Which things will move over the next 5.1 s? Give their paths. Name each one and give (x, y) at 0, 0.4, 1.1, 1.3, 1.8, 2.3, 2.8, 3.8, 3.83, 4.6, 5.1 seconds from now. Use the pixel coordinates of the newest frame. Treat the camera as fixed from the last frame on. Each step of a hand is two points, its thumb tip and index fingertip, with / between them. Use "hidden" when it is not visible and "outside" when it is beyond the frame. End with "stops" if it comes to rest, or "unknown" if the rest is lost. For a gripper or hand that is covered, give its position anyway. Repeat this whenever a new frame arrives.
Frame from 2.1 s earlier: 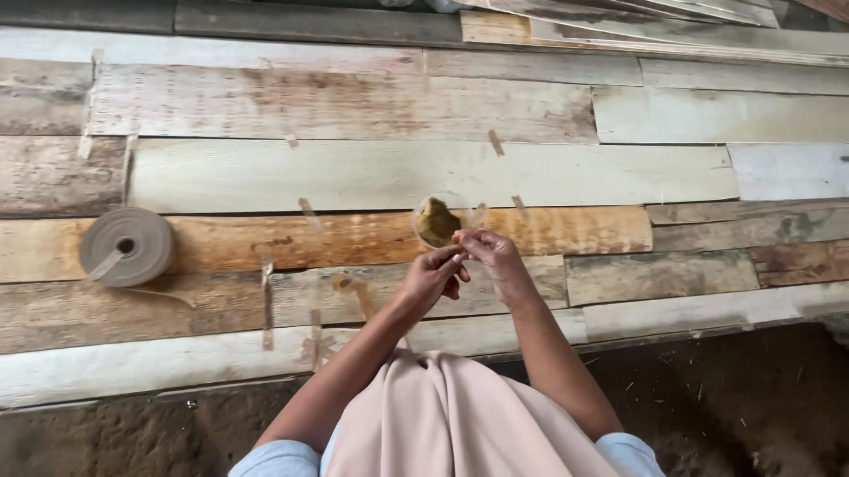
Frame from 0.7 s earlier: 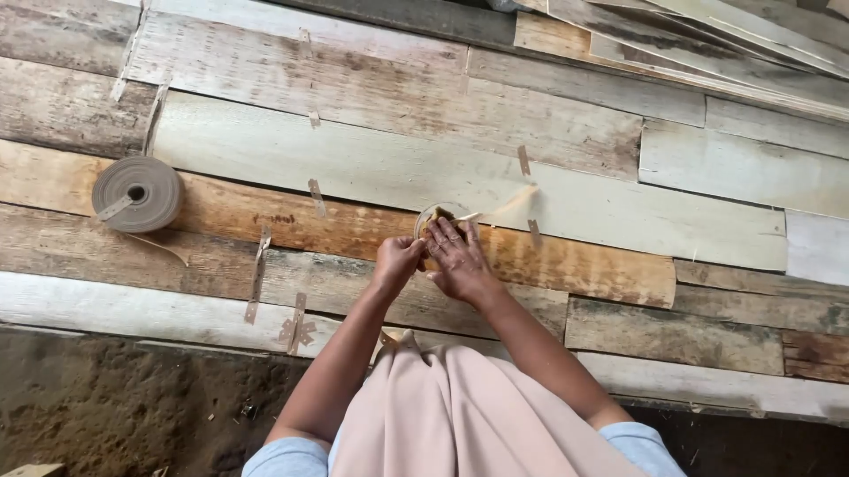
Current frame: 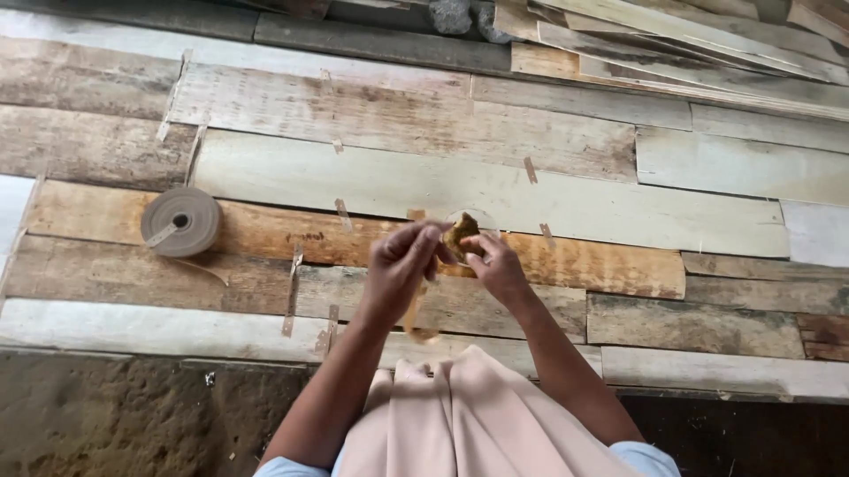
long strip of perforated brown tape: (415, 302) (518, 292) (633, 384) (638, 390) (640, 375) (639, 371) (645, 371) (545, 362) (544, 361) (627, 381) (620, 375)
left hand: (433, 227)/(450, 225) (500, 336)/(513, 322) (612, 378)/(603, 373) (636, 288)/(625, 281) (607, 319)/(607, 306) (605, 345)/(617, 327) (623, 363)/(635, 347) (637, 364)/(633, 336) (636, 363)/(632, 336) (619, 345)/(624, 328) (599, 338)/(587, 318)
right hand: (466, 258)/(461, 245) (532, 211)/(516, 207) (727, 271)/(710, 278) (657, 290)/(648, 299) (656, 321)/(655, 328) (642, 347)/(640, 353) (644, 342)/(642, 349) (637, 345)/(633, 349) (636, 344)/(632, 348) (643, 342)/(649, 334) (647, 353)/(646, 336)

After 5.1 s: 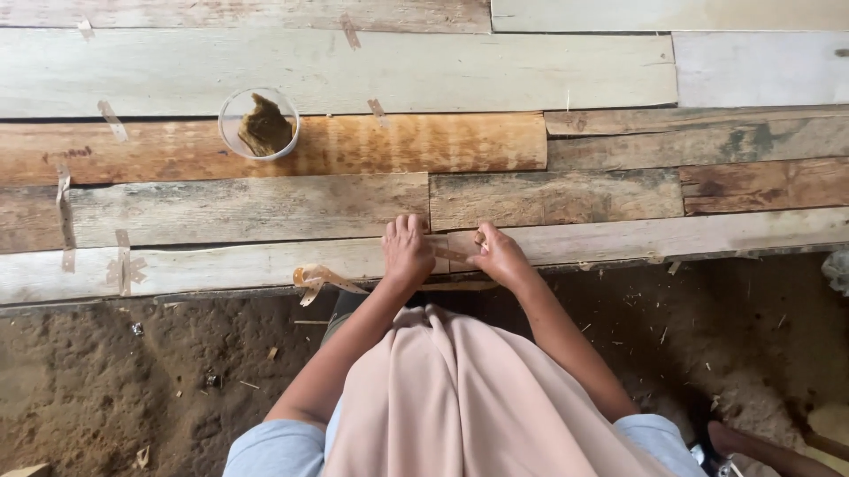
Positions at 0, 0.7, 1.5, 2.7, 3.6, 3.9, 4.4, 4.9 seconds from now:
long strip of perforated brown tape: (448, 286) (444, 254) (325, 285) (427, 263) (457, 277) stops
left hand: (437, 250)/(422, 229) (440, 265)/(437, 270) (427, 268)/(421, 269) (426, 239)/(428, 232) (450, 219)/(448, 213) (451, 219)/(447, 215) (455, 227)/(461, 218) (455, 241)/(459, 214)
right hand: (473, 261)/(476, 244) (460, 234)/(464, 229) (433, 201)/(435, 184) (460, 207)/(441, 214) (455, 264)/(457, 278) (454, 264)/(456, 279) (454, 263)/(455, 280) (455, 279)/(454, 285)

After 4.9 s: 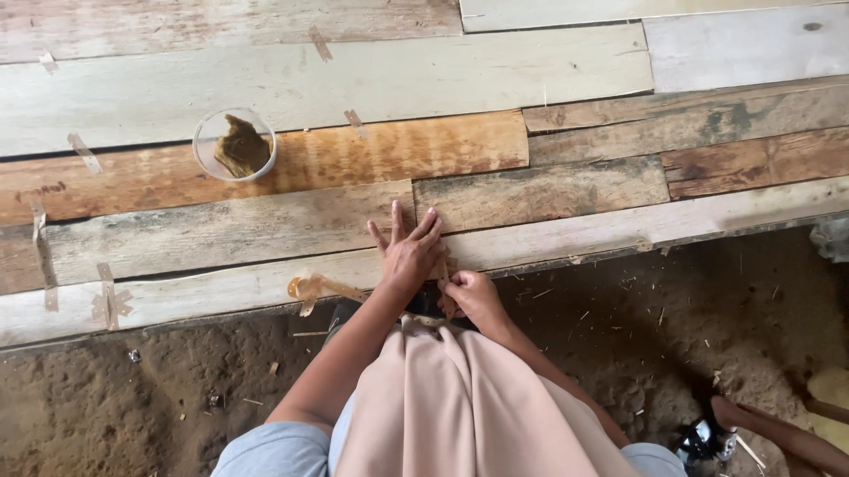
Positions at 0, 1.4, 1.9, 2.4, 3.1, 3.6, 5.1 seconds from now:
long strip of perforated brown tape: (446, 289) (455, 271) (437, 293) (444, 223) (270, 161) (256, 146) (370, 242)
left hand: (440, 249)/(442, 221) (439, 281)/(431, 220) (447, 277)/(436, 223) (451, 258)/(442, 211) (233, 230)/(252, 240) (239, 190)/(249, 203) (359, 196)/(366, 196)
right hand: (443, 289)/(443, 295) (462, 233)/(488, 203) (448, 267)/(460, 208) (454, 229)/(465, 175) (310, 85)/(321, 67) (267, 175)/(240, 147) (377, 248)/(389, 246)

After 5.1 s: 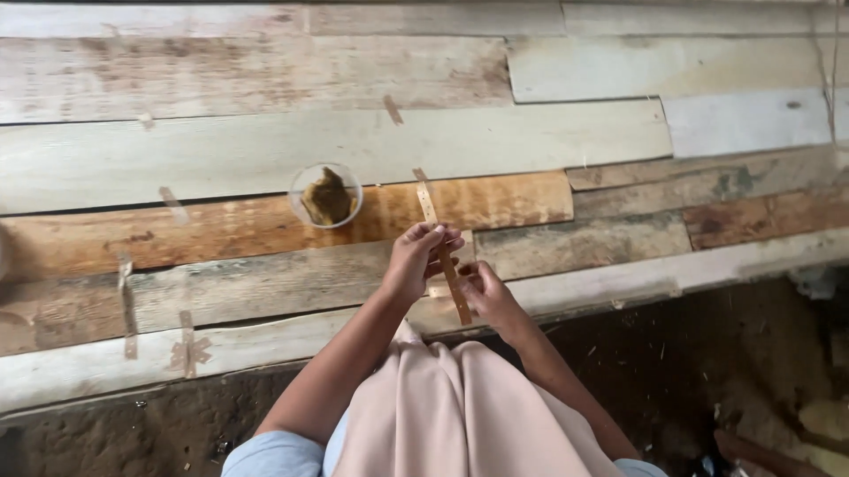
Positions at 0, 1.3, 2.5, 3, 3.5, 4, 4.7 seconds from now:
long strip of perforated brown tape: (448, 269) (500, 283) (505, 279) (504, 280) (510, 287) (508, 301) (503, 302)
left hand: (440, 228)/(441, 226) (482, 210)/(476, 206) (496, 198)/(493, 197) (478, 186)/(480, 178) (494, 228)/(501, 207) stops
right hand: (458, 274)/(461, 271) (490, 262)/(493, 266) (492, 260)/(495, 263) (490, 261)/(494, 264) (501, 263)/(507, 258) (504, 279)/(510, 275) (500, 281)/(504, 280)

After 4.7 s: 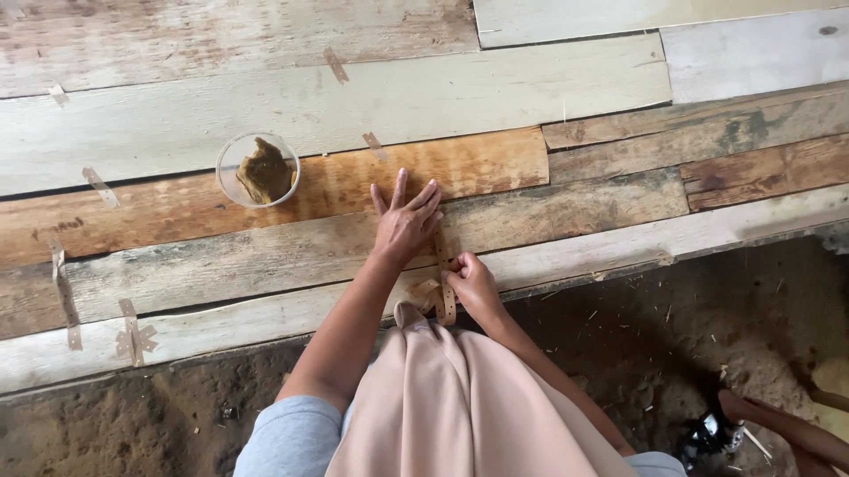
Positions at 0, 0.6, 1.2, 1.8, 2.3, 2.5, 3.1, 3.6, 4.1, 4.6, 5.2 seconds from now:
long strip of perforated brown tape: (446, 297) (440, 298) (442, 303) (433, 303) (444, 293) (464, 262) (517, 178) (529, 179) (506, 179) (483, 209) (340, 217)
left hand: (441, 216)/(441, 193) (440, 243)/(438, 198) (444, 261)/(444, 227) (445, 281)/(444, 228) (445, 284)/(443, 226) (453, 289)/(429, 218) (453, 290)/(428, 218) (454, 296)/(436, 224) (445, 292)/(424, 217) (427, 263)/(426, 219) (346, 253)/(348, 249)
right hand: (445, 275)/(451, 273) (444, 275)/(449, 274) (447, 279)/(452, 274) (449, 289)/(451, 280) (483, 231)/(481, 221) (558, 173)/(578, 156) (429, 221)/(463, 184) (426, 184)/(462, 151) (442, 258)/(456, 211) (438, 270)/(444, 251) (339, 180)/(348, 153)

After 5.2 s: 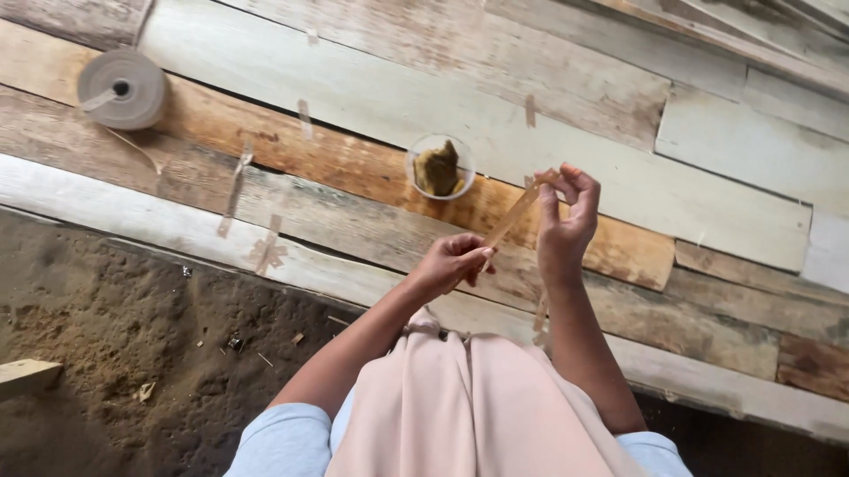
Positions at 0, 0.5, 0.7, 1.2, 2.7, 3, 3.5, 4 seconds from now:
roll of brown paper tape: (121, 89) (121, 89) (121, 89) (121, 89) (150, 59) (149, 80) (230, 136) (300, 159)
long strip of perforated brown tape: (512, 217) (434, 147) (437, 137) (422, 149) (56, 130) (53, 102) (97, 140) (190, 154)
left hand: (490, 251)/(491, 249) (398, 193)/(402, 202) (400, 185)/(400, 195) (399, 177)/(399, 191) (81, 108)/(70, 114) (78, 71)/(93, 95) (153, 117)/(159, 124) (244, 141)/(234, 132)
right hand: (543, 186)/(565, 168) (491, 136)/(505, 108) (417, 207)/(403, 164) (430, 203)/(414, 164) (117, 90)/(122, 55) (129, 127)/(109, 83) (298, 107)/(298, 82) (386, 187)/(397, 176)

